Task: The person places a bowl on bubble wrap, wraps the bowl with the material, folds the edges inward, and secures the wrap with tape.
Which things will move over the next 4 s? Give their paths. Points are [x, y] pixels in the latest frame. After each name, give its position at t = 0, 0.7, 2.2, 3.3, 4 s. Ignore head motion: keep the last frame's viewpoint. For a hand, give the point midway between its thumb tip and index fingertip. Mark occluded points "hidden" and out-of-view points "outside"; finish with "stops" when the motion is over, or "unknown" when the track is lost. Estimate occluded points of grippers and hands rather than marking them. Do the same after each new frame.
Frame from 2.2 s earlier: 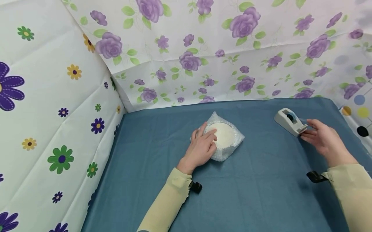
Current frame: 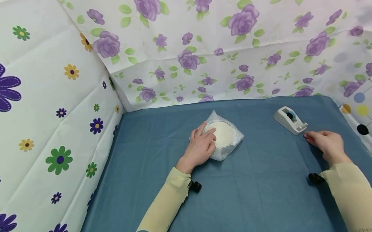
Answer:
right hand: [301, 132] [299, 134] [218, 134] [217, 134] [218, 137]

